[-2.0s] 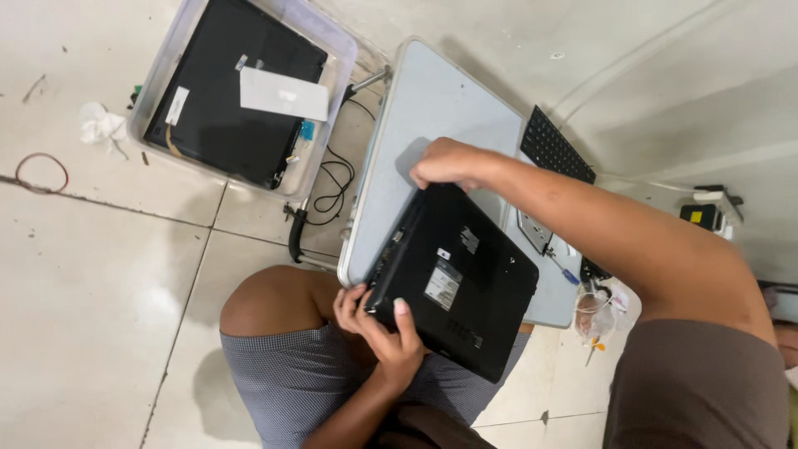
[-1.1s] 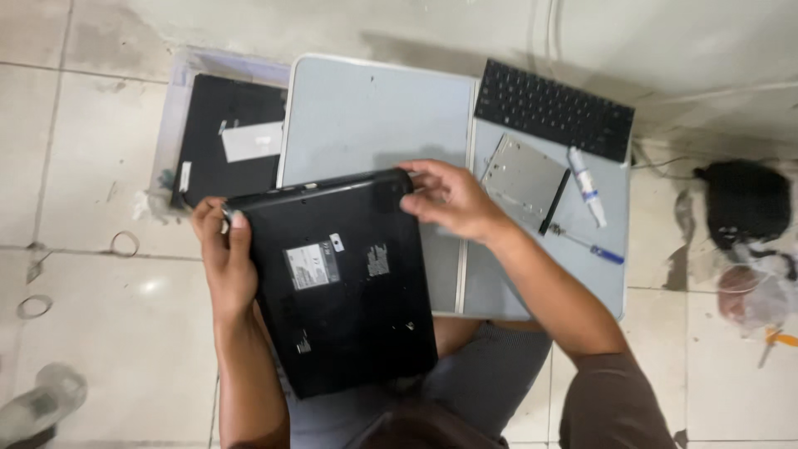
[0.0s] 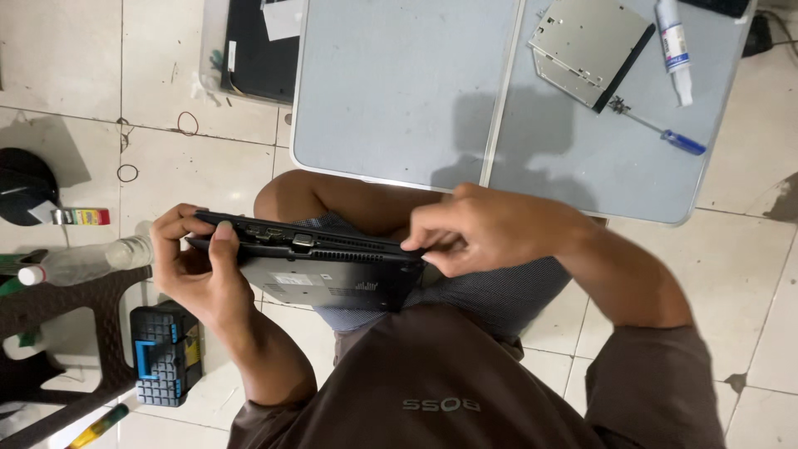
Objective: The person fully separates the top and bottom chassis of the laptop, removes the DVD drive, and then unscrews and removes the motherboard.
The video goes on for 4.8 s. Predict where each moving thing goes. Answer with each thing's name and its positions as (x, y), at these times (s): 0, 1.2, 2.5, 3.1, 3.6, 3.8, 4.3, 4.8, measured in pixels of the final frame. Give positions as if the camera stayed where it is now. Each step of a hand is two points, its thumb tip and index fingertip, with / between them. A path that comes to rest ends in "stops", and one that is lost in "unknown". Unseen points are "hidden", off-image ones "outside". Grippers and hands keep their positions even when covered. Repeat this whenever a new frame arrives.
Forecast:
black laptop chassis: (312, 264) (359, 206) (373, 103) (384, 104) (388, 101) (384, 100) (390, 111) (376, 114)
small round black rubber foot: hidden hidden (390, 225) (412, 223) (440, 219) (439, 217) hidden hidden
long black laptop battery: hidden hidden (440, 124) (457, 110) (469, 101) (464, 97) (464, 109) (438, 118)
left hand: (226, 228)/(209, 244) (285, 96)/(261, 107) unknown
right hand: (435, 268)/(418, 262) (445, 190)/(439, 172) (472, 46)/(493, 28) (422, 238)/(444, 212) (438, 240)/(470, 207) (420, 236)/(463, 198) (347, 212)/(325, 182) (350, 215)/(332, 192)

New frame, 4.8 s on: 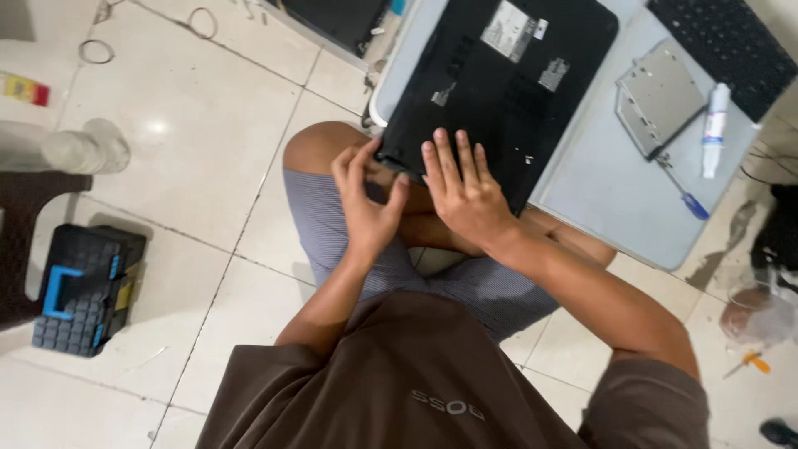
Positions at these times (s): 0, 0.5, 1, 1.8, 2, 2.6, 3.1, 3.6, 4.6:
black laptop chassis: (501, 87) (501, 91) (501, 93) (502, 97) (505, 99) (491, 96) (495, 99) (484, 100) (492, 99)
long black laptop battery: (569, 112) (576, 118) (568, 124) (556, 140) (558, 140) (542, 139) (556, 137) (562, 121) (566, 112)
left hand: (408, 182)/(376, 147) (415, 188)/(422, 191) (444, 211)/(430, 186) (468, 219)/(430, 186) (466, 221)/(432, 188) (461, 219)/(420, 187) (461, 223)/(431, 206) (492, 229)/(482, 228) (498, 229)/(491, 234)
right hand: (428, 181)/(425, 152) (436, 185)/(453, 166) (483, 229)/(545, 214) (493, 233)/(532, 209) (498, 236)/(533, 209) (494, 236)/(514, 210) (513, 235)/(530, 209) (514, 226)/(521, 223) (519, 220)/(530, 220)

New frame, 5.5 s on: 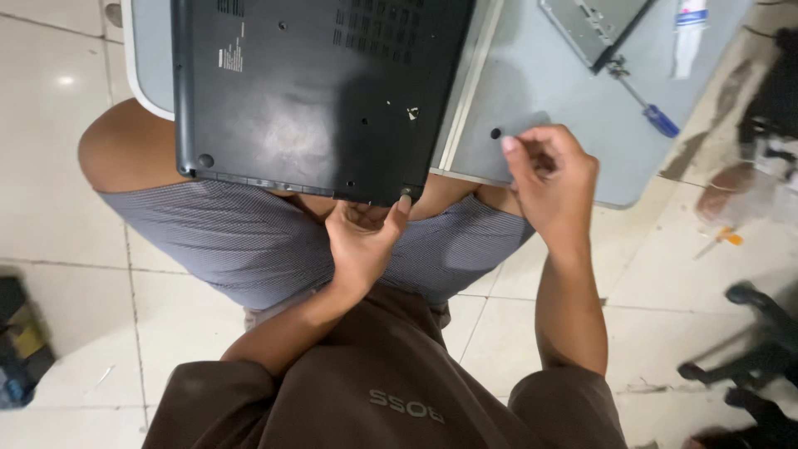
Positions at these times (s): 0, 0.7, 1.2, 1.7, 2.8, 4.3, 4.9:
black laptop chassis: (324, 50) (322, 58) (320, 68) (316, 76) (322, 76) (340, 88) (332, 103)
blue-handled screwdriver: (642, 102) (645, 98) (637, 121) hidden (530, 249) (499, 234) (525, 253)
long black laptop battery: (449, 69) (435, 74) (433, 79) (438, 71) (431, 46) (433, 56) (443, 66)
left hand: (405, 212)/(387, 202) (402, 206)/(382, 214) (400, 208)/(379, 217) (394, 211)/(371, 220) (400, 211)/(389, 205) (415, 207)/(363, 234) (410, 208)/(402, 212)
right hand: (512, 147)/(520, 148) (647, 131)/(674, 110) (657, 144)/(658, 136) (752, 253)/(728, 261) (568, 284)/(552, 263) (487, 262)/(492, 245) (529, 274)/(540, 261)

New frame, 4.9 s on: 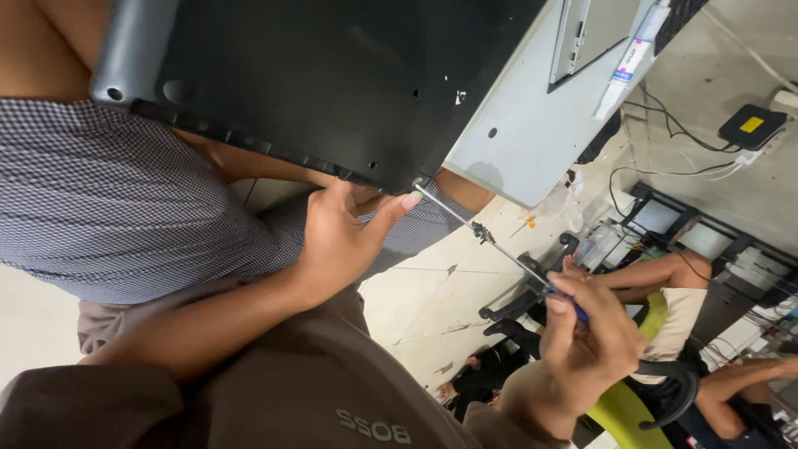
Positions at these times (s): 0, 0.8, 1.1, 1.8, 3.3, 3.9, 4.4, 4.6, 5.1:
black laptop chassis: (330, 47) (331, 55) (329, 55) (325, 57) (307, 70) (312, 72) (311, 73) (309, 77) (306, 80)
blue-handled screwdriver: (521, 267) (488, 282) (486, 281) (487, 277) (450, 284) (448, 286) (463, 275) (468, 276) (480, 268)
long black laptop battery: (493, 62) (492, 70) (490, 67) (490, 72) (475, 95) stops
left hand: (413, 207)/(393, 206) (417, 204)/(360, 229) (417, 202)/(356, 227) (417, 207)/(388, 202) (415, 198)/(391, 197) (415, 198)/(394, 189) (413, 200)/(386, 194) (413, 201)/(381, 232) (406, 208)/(381, 209)
right hand: (565, 300)/(557, 283) (521, 321)/(512, 310) (514, 319)/(506, 309) (517, 316)/(507, 305) (467, 324)/(457, 304) (461, 328)/(452, 306) (485, 319)/(479, 303) (494, 318)/(487, 299) (507, 306)/(496, 290)

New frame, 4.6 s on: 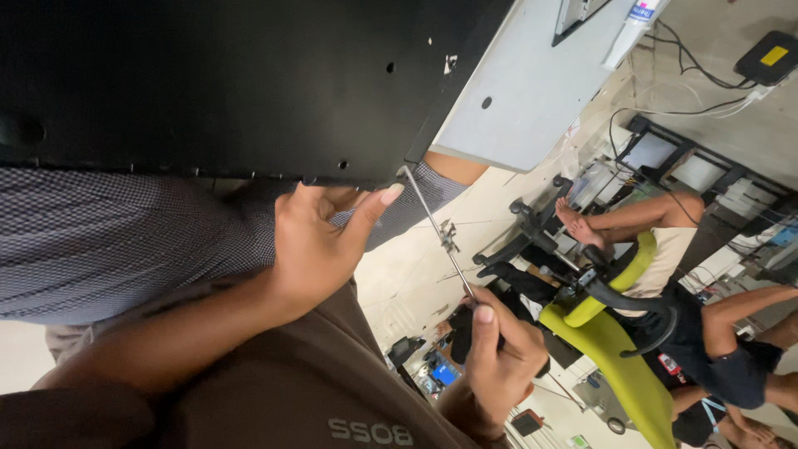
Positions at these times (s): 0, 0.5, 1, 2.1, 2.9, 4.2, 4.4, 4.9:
black laptop chassis: (256, 56) (254, 58) (258, 62) (263, 28) (333, 7) outside outside outside
blue-handled screwdriver: (460, 272) (473, 265) (491, 271) (520, 142) (532, 155) stops
long black laptop battery: (464, 65) (465, 67) (469, 62) (489, 57) (473, 70) (527, 73) (517, 53) (502, 21)
left hand: (396, 201)/(363, 235) (389, 207)/(361, 209) (386, 204)/(378, 208) (306, 211)/(236, 199) (302, 231)/(296, 226) (300, 196)/(366, 193) (302, 193)/(367, 191) (320, 229)/(349, 166)
right hand: (488, 316)/(481, 293) (502, 305)/(490, 285) (525, 307)/(517, 290) (498, 194)/(518, 171) (360, 217)/(368, 177) (389, 229)/(444, 171) (371, 214)/(424, 156) (355, 191)/(406, 149)

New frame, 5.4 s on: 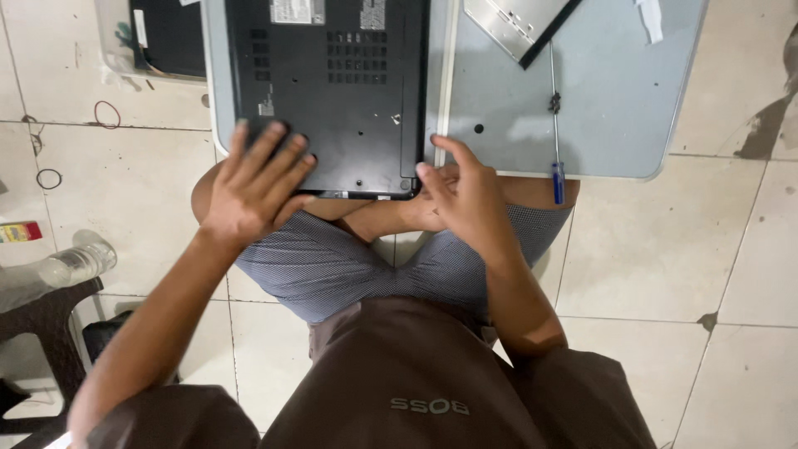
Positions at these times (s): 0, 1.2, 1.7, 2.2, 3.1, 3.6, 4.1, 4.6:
black laptop chassis: (328, 65) (326, 62) (318, 59) (320, 66) (327, 70) (331, 67) (337, 72) (341, 83)
long black laptop battery: (415, 69) (412, 48) (400, 46) (413, 65) (428, 65) (473, 61) (453, 71) outside
left hand: (320, 204)/(316, 164) (270, 173)/(240, 151) (268, 172)/(240, 151) (273, 186)/(250, 165) (266, 186)/(245, 162) (267, 186)/(247, 162) (272, 192)/(253, 170) (279, 187)/(258, 181)
right hand: (418, 175)/(434, 141) (402, 155)/(440, 114) (383, 164)/(435, 118) (426, 34)/outside outside (450, 44)/outside (429, 61)/(471, 51) outside

